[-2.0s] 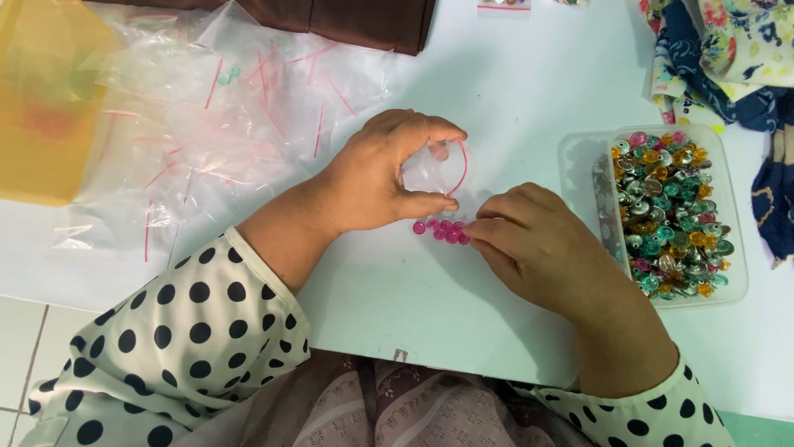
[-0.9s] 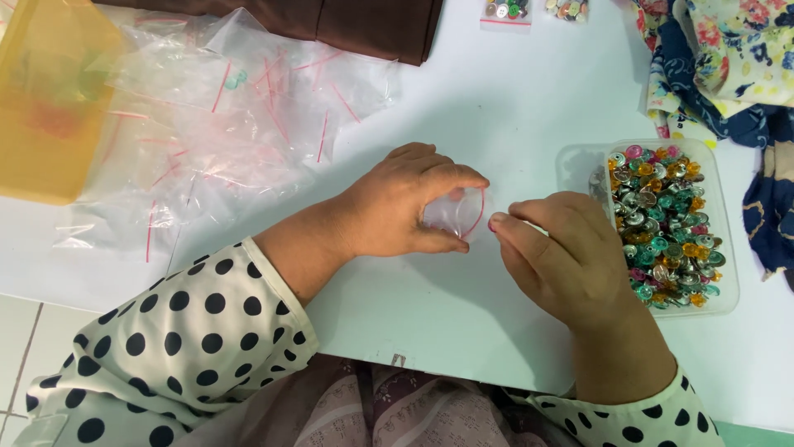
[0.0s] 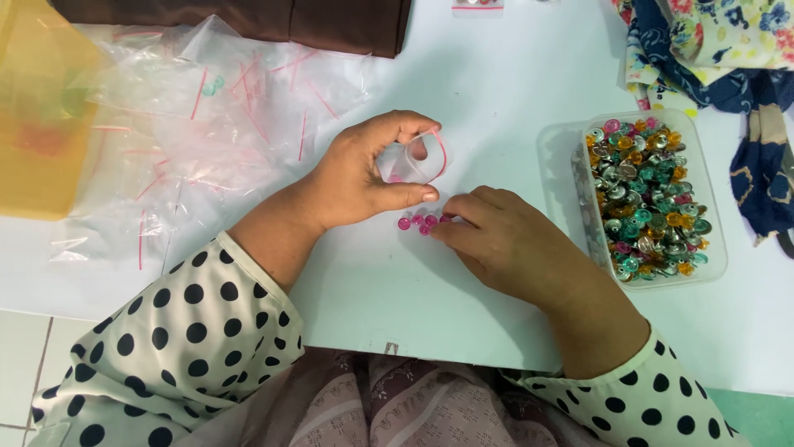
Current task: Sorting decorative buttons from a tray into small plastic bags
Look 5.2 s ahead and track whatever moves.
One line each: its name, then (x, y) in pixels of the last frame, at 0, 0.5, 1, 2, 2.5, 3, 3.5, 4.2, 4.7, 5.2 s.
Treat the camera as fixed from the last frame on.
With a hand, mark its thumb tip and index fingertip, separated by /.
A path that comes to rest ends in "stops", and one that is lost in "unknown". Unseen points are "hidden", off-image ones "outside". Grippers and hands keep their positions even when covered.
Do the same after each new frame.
small clear zip bag with red seal: (416, 159) (419, 162) (441, 198) (408, 151) (413, 173) (434, 211) (389, 124) (402, 160) (437, 212) (432, 197)
pink button: (444, 230) (452, 231) (454, 208) hidden hidden hidden hidden hidden hidden hidden
pink button: (404, 223) (404, 223) (404, 223) (404, 223) (404, 223) (404, 223) (404, 223) (433, 219) (459, 227) hidden
left hand: (438, 198)/(434, 133) (441, 202)/(440, 134) (457, 233)/(464, 167) (427, 189)/(423, 120) (433, 208)/(431, 142) (448, 250)/(458, 184) (413, 161)/(399, 99) (425, 195)/(419, 130) (453, 250)/(458, 185) (445, 232)/(453, 172)
right hand: (450, 234)/(440, 235) (460, 227)/(460, 231) (486, 205)/(473, 203) (432, 237)/(427, 239) (462, 216)/(447, 225) (464, 224)/(459, 214) (433, 227)/(410, 221) (432, 226)/(416, 225) (457, 228)/(454, 230) (478, 209)/(471, 200)

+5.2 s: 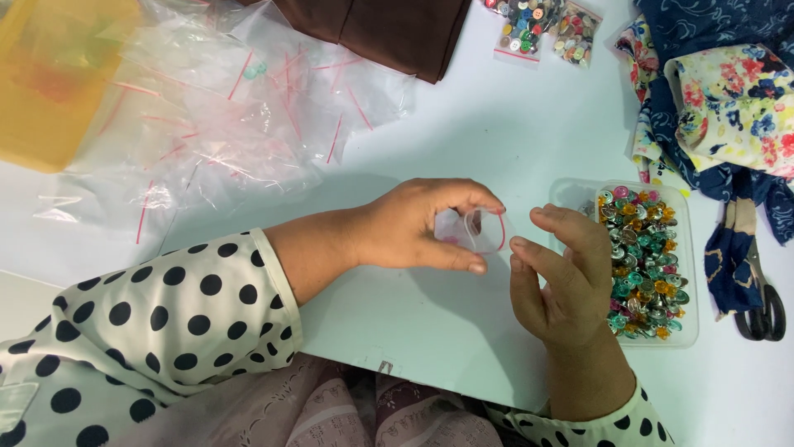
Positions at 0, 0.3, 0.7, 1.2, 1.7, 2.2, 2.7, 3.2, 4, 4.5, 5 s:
small clear zip bag with red seal: (473, 230) (478, 199) (476, 208) (503, 212) (503, 216) (449, 248) (444, 249) (446, 247) (444, 248) (441, 244) (431, 253)
left hand: (481, 266)/(498, 209) (493, 241)/(492, 179) (503, 249)/(484, 168) (492, 223)/(495, 218) (477, 206)/(481, 206) (425, 232)/(429, 240) (413, 283)/(432, 273) (398, 271)/(434, 274) (399, 275)/(415, 274) (393, 276)/(409, 275) (390, 287)/(394, 282)
right hand: (516, 250)/(514, 241) (500, 250)/(527, 222) (487, 228)/(497, 225) (489, 227)/(494, 221) (511, 210)/(512, 214) (493, 240)/(483, 240) (459, 270)/(464, 252) (451, 261)/(448, 248) (458, 274)/(466, 249) (451, 274)/(455, 245) (447, 284)/(450, 255)

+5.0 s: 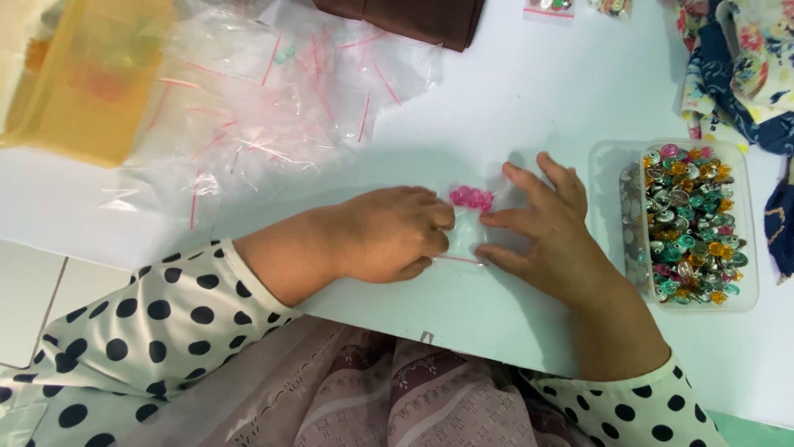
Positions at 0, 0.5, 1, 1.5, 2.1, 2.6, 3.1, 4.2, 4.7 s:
small clear zip bag with red seal: (465, 225) (441, 279) (439, 283) (436, 294) (338, 342) outside hidden hidden hidden
left hand: (426, 259)/(429, 255) (408, 350)/(427, 315) (405, 348)/(416, 321) (406, 356)/(409, 334) (327, 369)/(333, 369) outside unknown
right hand: (482, 255)/(485, 226) (442, 298)/(439, 284) (458, 297)/(458, 275) (461, 321)/(462, 289) (404, 356)/(404, 358) (51, 83)/(74, 94) outside (471, 186)/(469, 174) (466, 176)/(465, 162)

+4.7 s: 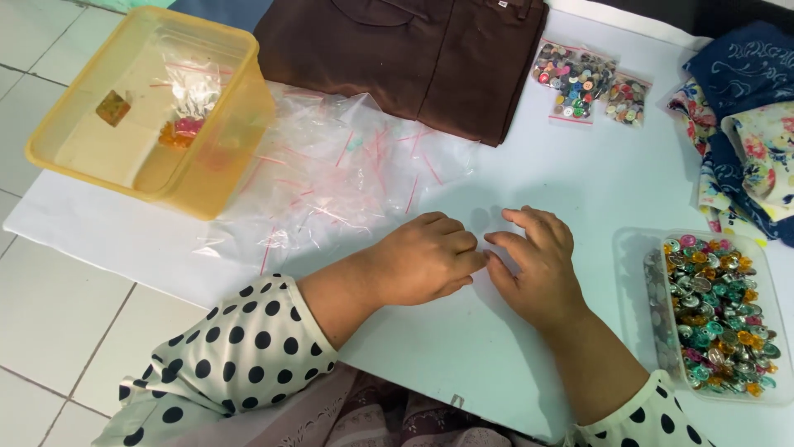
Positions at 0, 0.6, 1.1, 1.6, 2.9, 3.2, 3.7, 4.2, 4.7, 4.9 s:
empty clear zip bag: (447, 161) (456, 165) (557, 234) (478, 172) hidden hidden hidden hidden hidden hidden
left hand: (471, 272)/(470, 261) (465, 263)/(470, 245) (532, 255)/(523, 258) (455, 188)/(444, 190) (466, 247)/(477, 203) (545, 344)/(575, 314) (648, 432)/(714, 385) (628, 406)/(696, 381) stops
right hand: (491, 251)/(491, 240) (471, 180)/(468, 174) (533, 261)/(533, 259) (526, 272)/(522, 259) (499, 315)/(499, 286) (773, 282)/(760, 253) (780, 280)/(781, 270) (773, 279)/(763, 262) (720, 327)/(713, 305) (749, 305)/(741, 285)

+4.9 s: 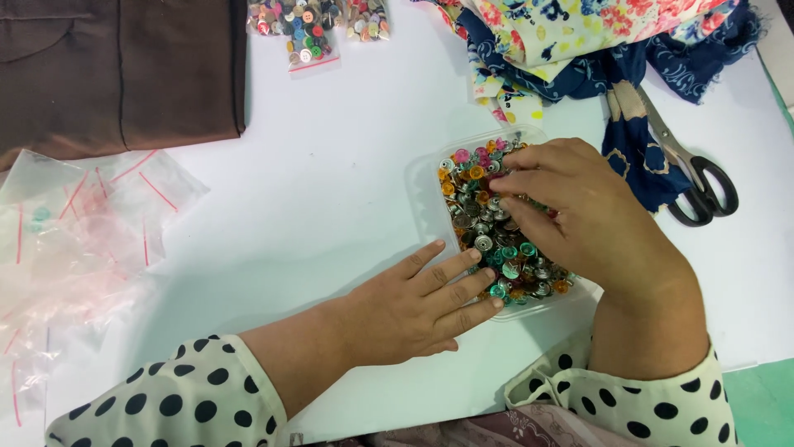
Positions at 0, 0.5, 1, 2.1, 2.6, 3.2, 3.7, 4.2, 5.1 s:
left hand: (456, 348)/(495, 302) (456, 347)/(497, 303) (457, 349)/(495, 300) (466, 350)/(494, 295) (474, 339)/(492, 277) (474, 336)/(492, 280) stops
right hand: (503, 205)/(490, 187) (466, 229)/(463, 205) (537, 193)/(528, 177) (543, 248)/(534, 201) (538, 205)/(525, 186) (546, 216)/(528, 212) (530, 233)/(522, 226) (533, 211)/(523, 198) (517, 219)/(511, 217)

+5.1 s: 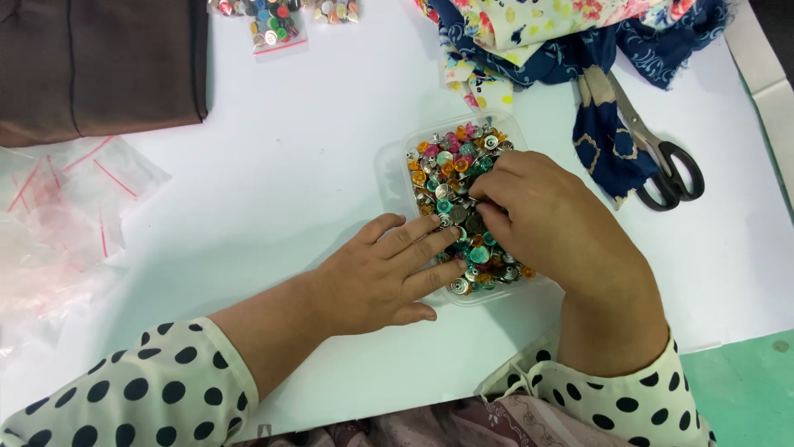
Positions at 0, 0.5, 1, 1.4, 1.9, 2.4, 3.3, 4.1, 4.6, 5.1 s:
silver button: hidden (439, 236) (394, 275) (326, 331) (297, 285) (274, 250) hidden hidden hidden hidden
silver button: hidden hidden hidden hidden hidden hidden hidden hidden (438, 189) (420, 215)
left hand: (441, 316)/(458, 266) (450, 238)/(445, 227) (403, 279)/(399, 268) (330, 332)/(330, 329) (288, 271)/(281, 263) (275, 269)/(260, 244) (310, 289)/(308, 263) (433, 209)/(426, 180) (442, 199)/(432, 181) (405, 224)/(424, 210)
right hand: (483, 202)/(477, 201) (459, 228)/(453, 229) (456, 216)/(445, 201) (457, 201)/(450, 197) (310, 258)/(310, 263) (300, 257)/(296, 242) (329, 281)/(319, 261) (476, 206)/(483, 187) (477, 197)/(489, 196) (467, 185)/(468, 182)

